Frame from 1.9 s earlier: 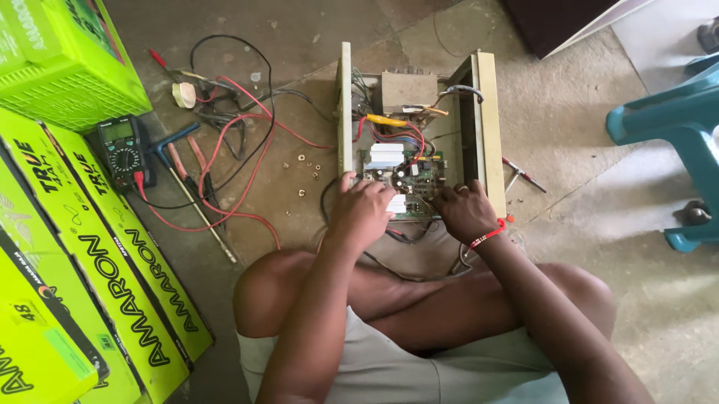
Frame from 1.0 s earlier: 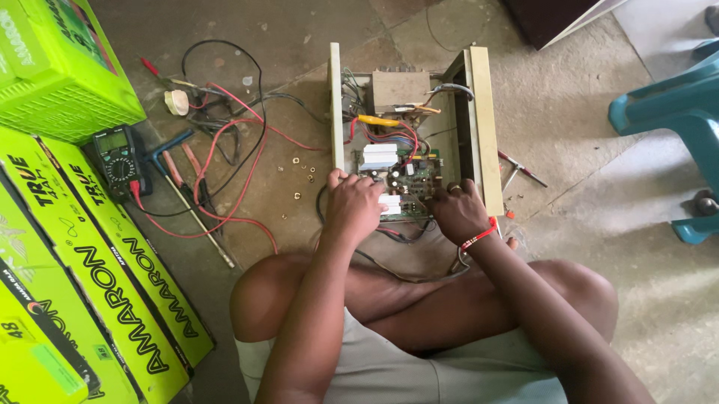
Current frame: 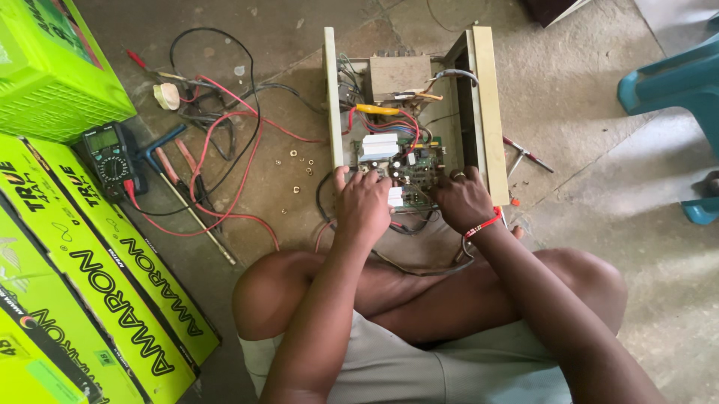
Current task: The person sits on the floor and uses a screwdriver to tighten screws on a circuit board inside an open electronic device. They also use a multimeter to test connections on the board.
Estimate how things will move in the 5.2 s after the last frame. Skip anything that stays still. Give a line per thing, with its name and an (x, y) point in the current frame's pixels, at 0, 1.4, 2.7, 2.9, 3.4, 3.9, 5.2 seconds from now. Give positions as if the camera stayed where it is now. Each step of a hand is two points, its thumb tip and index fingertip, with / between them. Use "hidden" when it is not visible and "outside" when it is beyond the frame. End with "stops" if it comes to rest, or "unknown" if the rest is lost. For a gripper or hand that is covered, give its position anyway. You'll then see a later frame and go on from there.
thin dark two-core cable with bare ends: (410, 272) (414, 276) (427, 282) (427, 285) (424, 277) (422, 284) (425, 286)
right hand: (444, 196)/(436, 197) (449, 200)/(436, 199) (455, 261)/(438, 238) (447, 266)/(431, 245) (428, 231)/(417, 219) (430, 216)/(426, 211) (427, 220)/(419, 215)

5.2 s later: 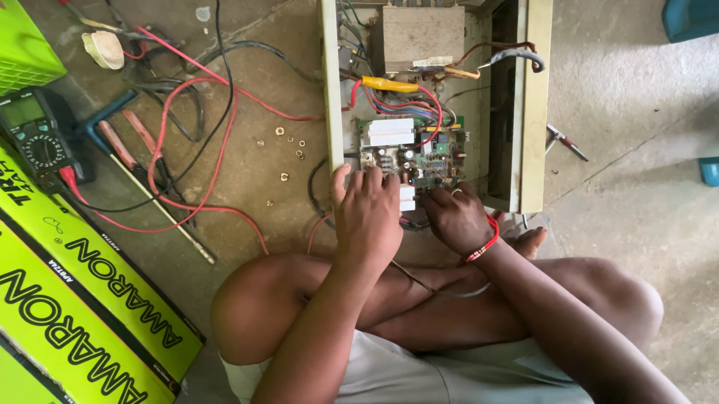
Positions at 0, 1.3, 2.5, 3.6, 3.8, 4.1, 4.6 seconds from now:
left hand: (383, 197)/(390, 189) (391, 196)/(393, 181) (396, 204)/(391, 178) (393, 196)/(390, 182) (394, 198)/(390, 184) (393, 196)/(390, 181) (388, 206)/(379, 191)
right hand: (433, 208)/(424, 202) (466, 201)/(466, 179) (439, 206)/(430, 189) (428, 203)/(429, 196) (428, 203)/(431, 198) (428, 205)/(428, 195) (430, 199)/(428, 192)

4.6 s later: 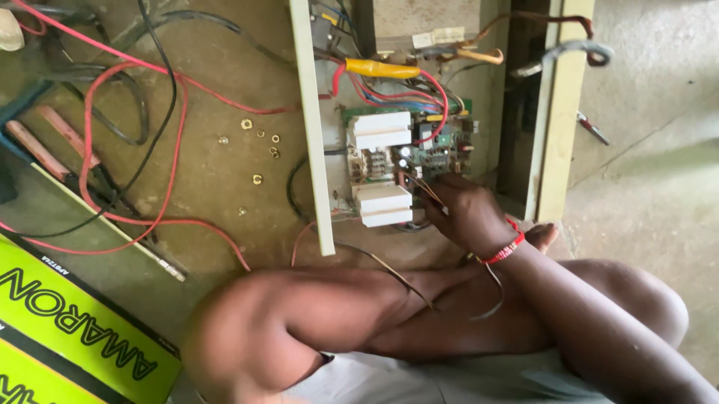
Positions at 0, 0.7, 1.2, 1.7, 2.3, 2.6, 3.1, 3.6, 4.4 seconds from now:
thin dark two-core cable with bare ends: (426, 301) (422, 286) (414, 283) (410, 279) (409, 283) (407, 279) (407, 279) (404, 278) (408, 282)
left hand: (379, 254)/(368, 239) (391, 330)/(381, 323) (387, 298)/(379, 296) (372, 217)/(360, 221) (368, 211)/(357, 214) (369, 209)/(356, 213) (371, 205)/(359, 206) (373, 204)/(361, 206) (379, 199)/(366, 199)
right hand: (427, 204)/(425, 195) (426, 199)/(422, 186) (421, 199)/(417, 191) (420, 197)/(418, 189) (420, 201)/(417, 191) (420, 199)/(418, 191) (422, 197)/(421, 184) (422, 198)/(419, 181) (420, 200)/(413, 175)

